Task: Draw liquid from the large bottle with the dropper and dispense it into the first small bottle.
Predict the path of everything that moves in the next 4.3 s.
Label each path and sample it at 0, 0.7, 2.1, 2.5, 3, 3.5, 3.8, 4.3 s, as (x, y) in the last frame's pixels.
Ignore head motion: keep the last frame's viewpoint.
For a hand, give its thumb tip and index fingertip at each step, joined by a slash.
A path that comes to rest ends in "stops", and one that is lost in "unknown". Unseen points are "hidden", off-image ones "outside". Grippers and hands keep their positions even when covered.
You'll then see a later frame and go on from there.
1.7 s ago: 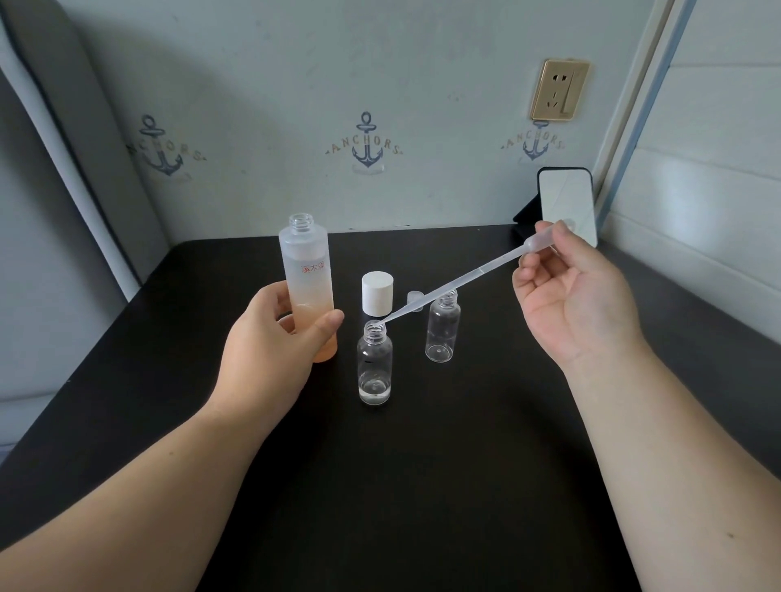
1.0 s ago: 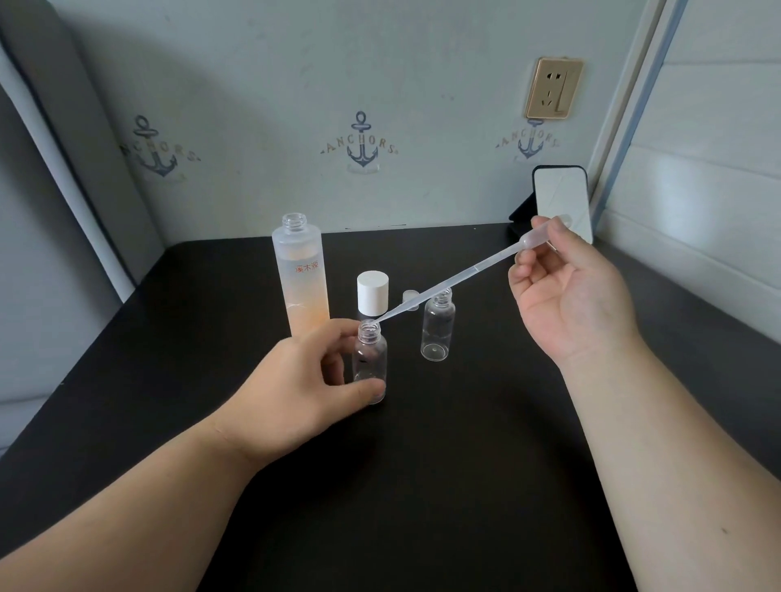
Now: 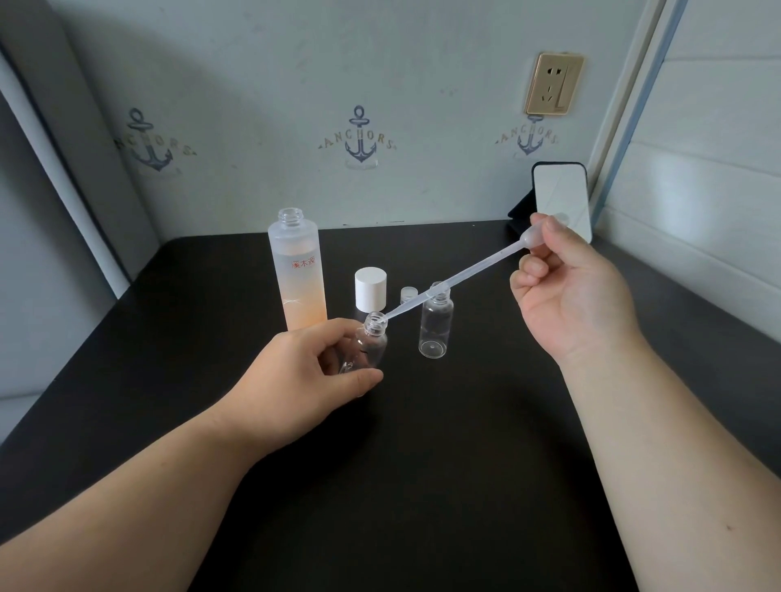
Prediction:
large frosted orange bottle: (299, 283) (299, 283) (300, 285) (310, 288) (322, 292) (330, 299) (337, 302) (343, 307)
translucent plastic dropper: (476, 269) (474, 269) (469, 254) (471, 239) (472, 230) (472, 242) (455, 251) (417, 275)
left hand: (378, 376)/(379, 338) (377, 376)/(378, 337) (316, 316)/(289, 276) (326, 314)/(312, 287) (333, 323)/(318, 284) (323, 329)/(318, 289) (327, 332)/(322, 290) (330, 334)/(326, 291)
right hand: (537, 226)/(529, 222) (537, 224)/(537, 215) (534, 229)/(530, 227) (543, 228)/(537, 226) (547, 219)/(541, 221) (538, 223)/(540, 225) (514, 232)/(516, 230) (476, 250)/(474, 244)

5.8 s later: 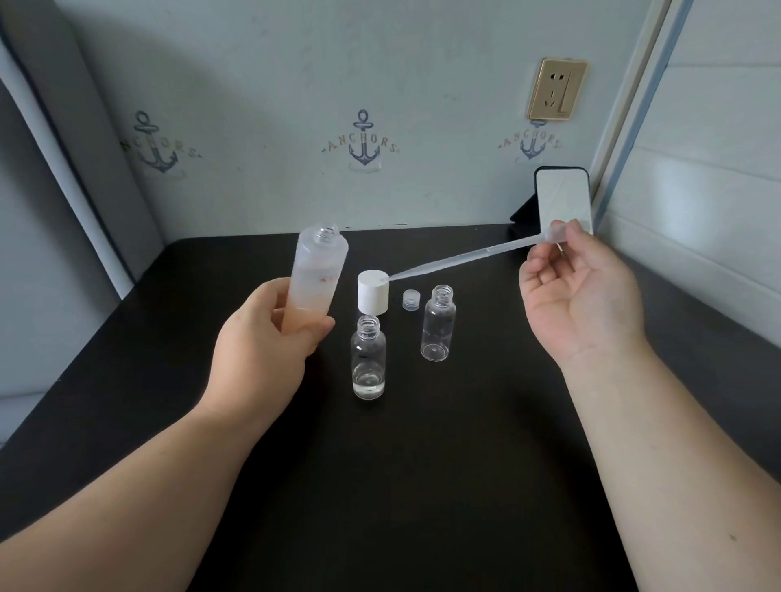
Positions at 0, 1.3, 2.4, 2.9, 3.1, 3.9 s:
translucent plastic dropper: (481, 253) (474, 270) (475, 271) (475, 271) (478, 267) (467, 252)
left hand: (326, 316)/(305, 286) (369, 378)/(374, 338) (378, 377)/(376, 346) (378, 375)/(378, 344) (386, 381)/(375, 353) (324, 308)/(287, 272)
right hand: (553, 228)/(549, 228) (536, 229)/(532, 232) (535, 234)/(536, 231) stops

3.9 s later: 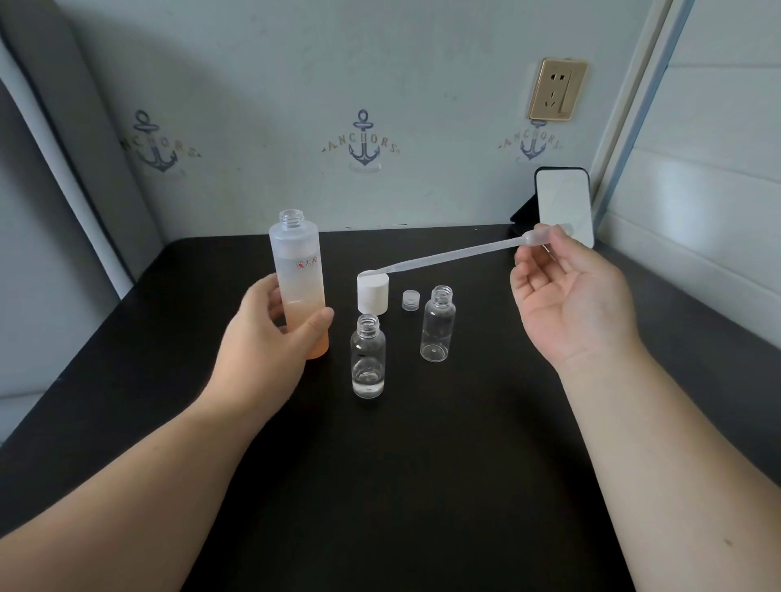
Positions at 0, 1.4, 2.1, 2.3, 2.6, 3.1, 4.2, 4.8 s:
large frosted orange bottle: (301, 286) (336, 301) (342, 308) (341, 306) (337, 305) (309, 287) (299, 285) (299, 285)
translucent plastic dropper: (467, 253) (462, 250) (415, 278) (438, 264) (459, 255) (478, 242) (475, 269) (475, 268)
left hand: (324, 308)/(287, 272) (326, 330)/(321, 290) (328, 333)/(324, 292) (326, 332)/(322, 290) (325, 330)/(320, 288) (323, 314)/(315, 297) (280, 317)/(291, 297) (383, 378)/(372, 356)
right hand: (541, 234)/(534, 235) (529, 229)/(524, 235) (478, 254)/(467, 255) (504, 239)/(492, 243) (530, 230)/(518, 241) (556, 225)/(552, 231) (541, 231)/(534, 237) (540, 230)/(535, 238)

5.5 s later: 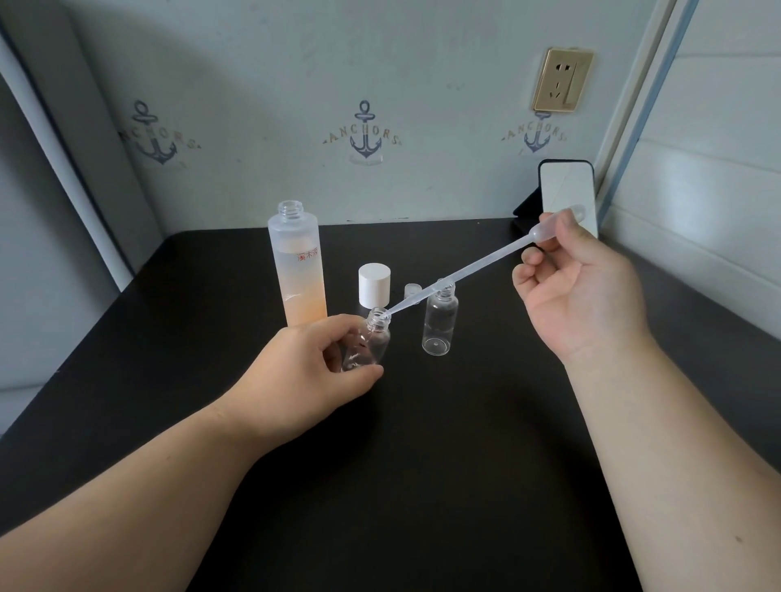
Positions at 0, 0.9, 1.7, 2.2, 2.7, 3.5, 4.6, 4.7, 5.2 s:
large frosted orange bottle: (299, 276) (299, 276) (299, 276) (306, 281) (328, 286) (341, 293) (343, 297) (342, 297) (327, 286)
translucent plastic dropper: (481, 264) (481, 262) (482, 249) (471, 237) (477, 222) (474, 240) (450, 251) (457, 250) (490, 229)
left hand: (380, 371)/(380, 339) (383, 372)/(377, 345) (283, 292)/(265, 266) (324, 305)/(306, 277) (338, 315)/(330, 275) (332, 322)/(329, 279) (330, 323)/(324, 279) (330, 323)/(322, 278) (326, 313)/(319, 277)
right hand: (549, 219)/(538, 226) (550, 218)/(539, 226) (556, 218)/(541, 226) (551, 217)/(538, 223) (560, 210)/(543, 215) (540, 217)/(535, 223) (519, 224)/(504, 227) (526, 220)/(511, 224) (570, 211)/(557, 218)

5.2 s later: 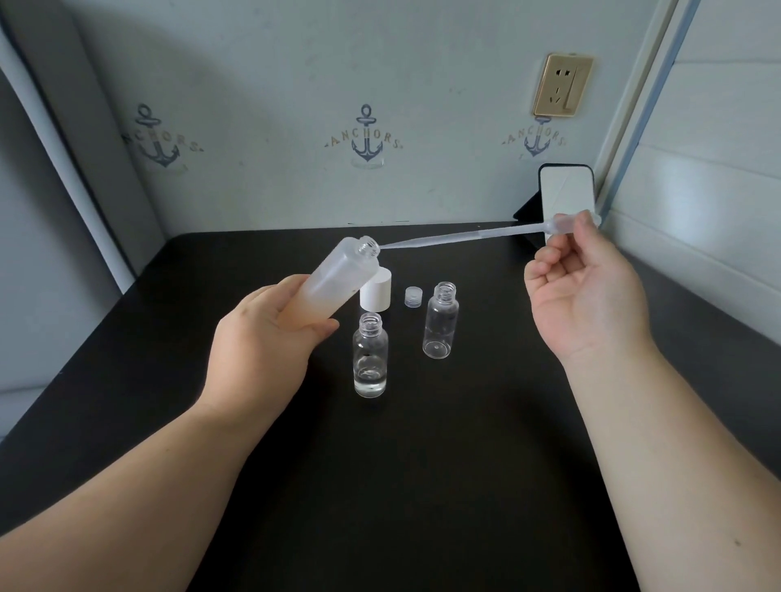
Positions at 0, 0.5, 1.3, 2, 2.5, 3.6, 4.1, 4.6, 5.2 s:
large frosted orange bottle: (328, 289) (298, 281) (298, 280) (298, 280) (298, 280) (298, 280) (299, 281) (323, 286) (325, 293)
translucent plastic dropper: (491, 233) (483, 258) (477, 265) (480, 265) (480, 271) (480, 257) (471, 241) (469, 222) (478, 237)
left hand: (328, 316)/(321, 280) (321, 304)/(291, 278) (297, 317)/(302, 301) (385, 376)/(374, 347) (385, 377)/(390, 334) (400, 391)/(381, 349) (320, 301)/(282, 262) (336, 315)/(323, 277) (328, 318)/(327, 277)
right hand: (569, 215)/(557, 223) (556, 221)/(545, 231) (547, 223)/(534, 229) (548, 218)/(534, 225) (547, 224)/(541, 234) (558, 221)/(542, 231) (550, 222)/(537, 229) (557, 214)/(536, 223) (554, 221)/(544, 227)

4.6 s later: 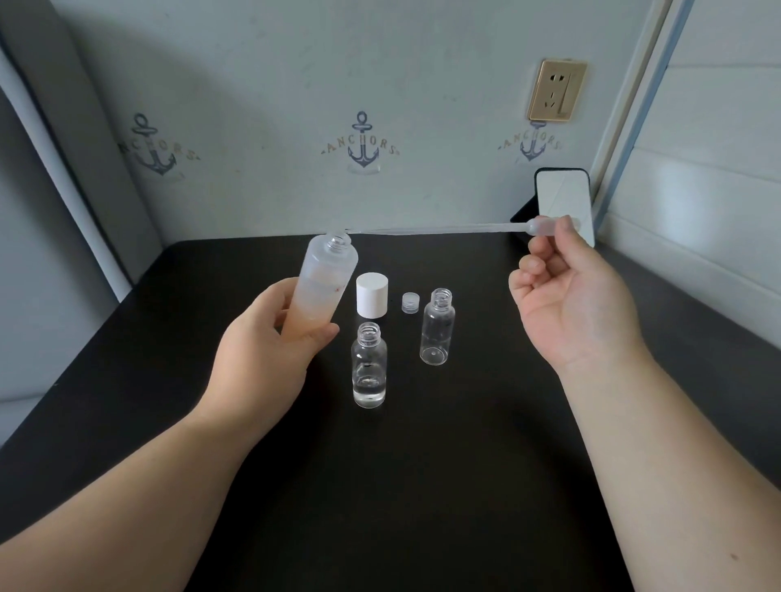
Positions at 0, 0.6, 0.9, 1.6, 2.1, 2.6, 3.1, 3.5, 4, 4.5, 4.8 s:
large frosted orange bottle: (318, 294) (321, 301) (334, 305) (341, 312) (339, 311) (315, 290) (294, 289) stops
translucent plastic dropper: (464, 228) (473, 243) (459, 256) (421, 278) (451, 262) (485, 244) (479, 267) stops
left hand: (332, 322)/(318, 285) (324, 326)/(322, 285) (325, 334)/(321, 289) (330, 341)/(325, 292) (328, 338)/(323, 289) (324, 318)/(316, 290) (320, 311)/(290, 283) (299, 312)/(273, 277) (376, 378)/(371, 344) (387, 390)/(385, 349) (383, 389)/(387, 348)
right hand: (552, 220)/(531, 229) (548, 227)/(539, 233) (523, 232)/(517, 238) (486, 246)/(469, 253) (523, 229)/(505, 235) (567, 222)/(553, 231) (549, 229)/(536, 239) (544, 231)/(531, 239) (545, 228)/(530, 237) (548, 224)/(532, 234) (552, 221)/(531, 232)

